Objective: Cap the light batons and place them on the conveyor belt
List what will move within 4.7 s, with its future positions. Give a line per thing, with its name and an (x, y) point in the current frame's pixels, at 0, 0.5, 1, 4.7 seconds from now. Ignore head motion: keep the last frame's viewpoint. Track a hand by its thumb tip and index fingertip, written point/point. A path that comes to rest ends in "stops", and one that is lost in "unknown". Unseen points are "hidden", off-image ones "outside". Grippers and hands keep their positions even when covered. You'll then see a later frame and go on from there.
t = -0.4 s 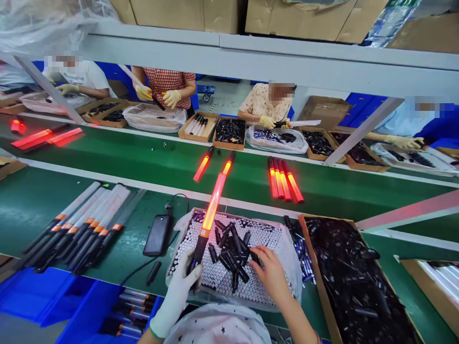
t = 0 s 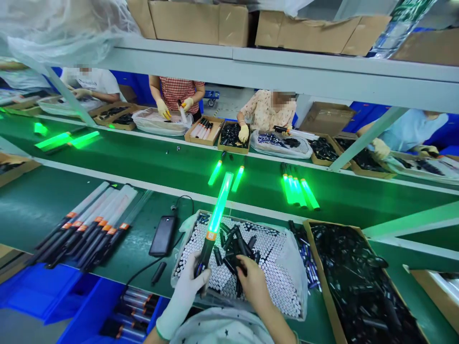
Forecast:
light baton with black handle: (212, 232) (204, 232) (193, 229) (216, 181)
black plastic cap: (242, 266) (235, 264) (263, 257) hidden
left hand: (212, 267)/(204, 257) (211, 266)/(209, 250) (201, 262)/(202, 244) (220, 210)/(217, 203)
right hand: (240, 268)/(235, 258) (235, 271)/(239, 261) (261, 256)/(264, 249) unknown

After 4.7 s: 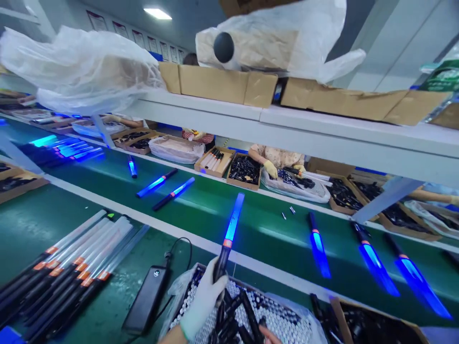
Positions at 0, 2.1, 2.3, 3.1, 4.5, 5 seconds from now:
light baton with black handle: (228, 242) (232, 289) stops
light baton with black handle: hidden hidden hidden hidden (161, 286) (171, 281)
small blue battery: hidden hidden hidden (192, 294) outside outside

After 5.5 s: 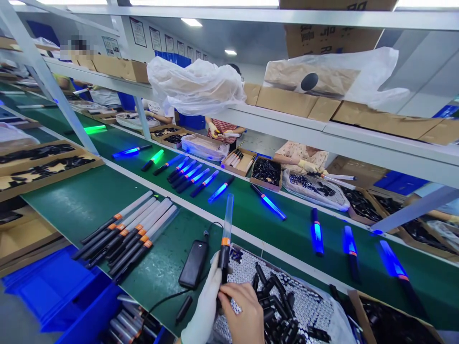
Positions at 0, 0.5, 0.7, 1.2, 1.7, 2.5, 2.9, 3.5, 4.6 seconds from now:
light baton with black handle: (225, 244) (224, 242) (223, 242) (222, 236) (226, 242) (236, 259) (230, 253) (223, 245) (237, 262)
small blue battery: (222, 281) hidden hidden hidden (219, 270) hidden hidden hidden hidden
small blue battery: hidden hidden hidden hidden (237, 278) (233, 295) hidden hidden hidden
small blue battery: hidden hidden hidden hidden hidden hidden hidden (240, 252) (230, 288)
right hand: (224, 291)/(219, 290) (245, 262)/(240, 261) (242, 259)/(237, 259) (243, 259)/(238, 262) (244, 278)/(245, 267) (235, 301)/(231, 286) (247, 269)/(241, 267) (237, 254)/(235, 253) (230, 302)/(235, 276)

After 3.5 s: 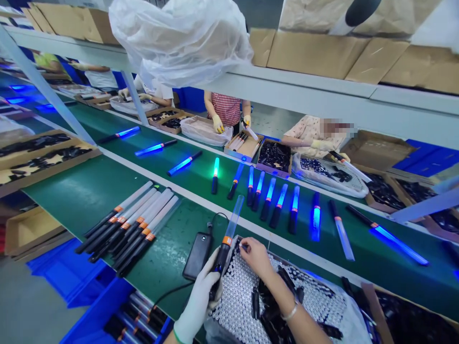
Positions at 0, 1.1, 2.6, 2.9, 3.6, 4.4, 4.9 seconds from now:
light baton with black handle: (227, 242) (242, 263) hidden (245, 248) (325, 273) (311, 272) (303, 263)
black plastic cap: hidden hidden (266, 276) (273, 269) hidden hidden hidden
black plastic cap: hidden hidden hidden hidden hidden (318, 334) outside
small blue battery: hidden hidden hidden (232, 289) (309, 310) (296, 304) (288, 301)
small blue battery: (245, 247) (234, 291) hidden (236, 291) (314, 313) (300, 307) (291, 304)
left hand: (221, 271)/(216, 252) (235, 294)/(233, 268) unknown
right hand: (242, 248)/(240, 247) (234, 306)/(239, 277) (266, 274)/(266, 269) (285, 280)/(285, 269) outside outside/(320, 324) outside

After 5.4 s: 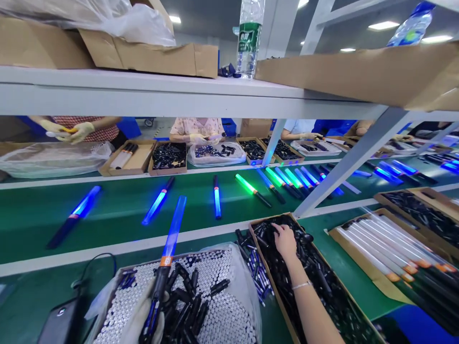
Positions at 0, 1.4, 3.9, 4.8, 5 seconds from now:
light baton with black handle: hidden hidden hidden (36, 327) (47, 334)
right hand: (276, 232)/(272, 225) outside/(129, 334) unknown

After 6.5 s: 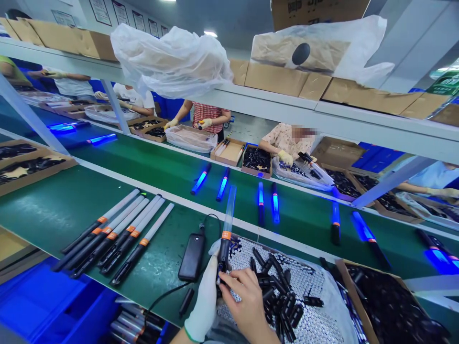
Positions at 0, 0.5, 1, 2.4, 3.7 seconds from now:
left hand: (224, 262)/(225, 253) (225, 262)/(226, 251) (227, 271)/(216, 254) unknown
right hand: (225, 282)/(220, 274) (225, 289)/(220, 281) (240, 289)/(236, 291) (224, 266)/(217, 260) (235, 260)/(230, 259)

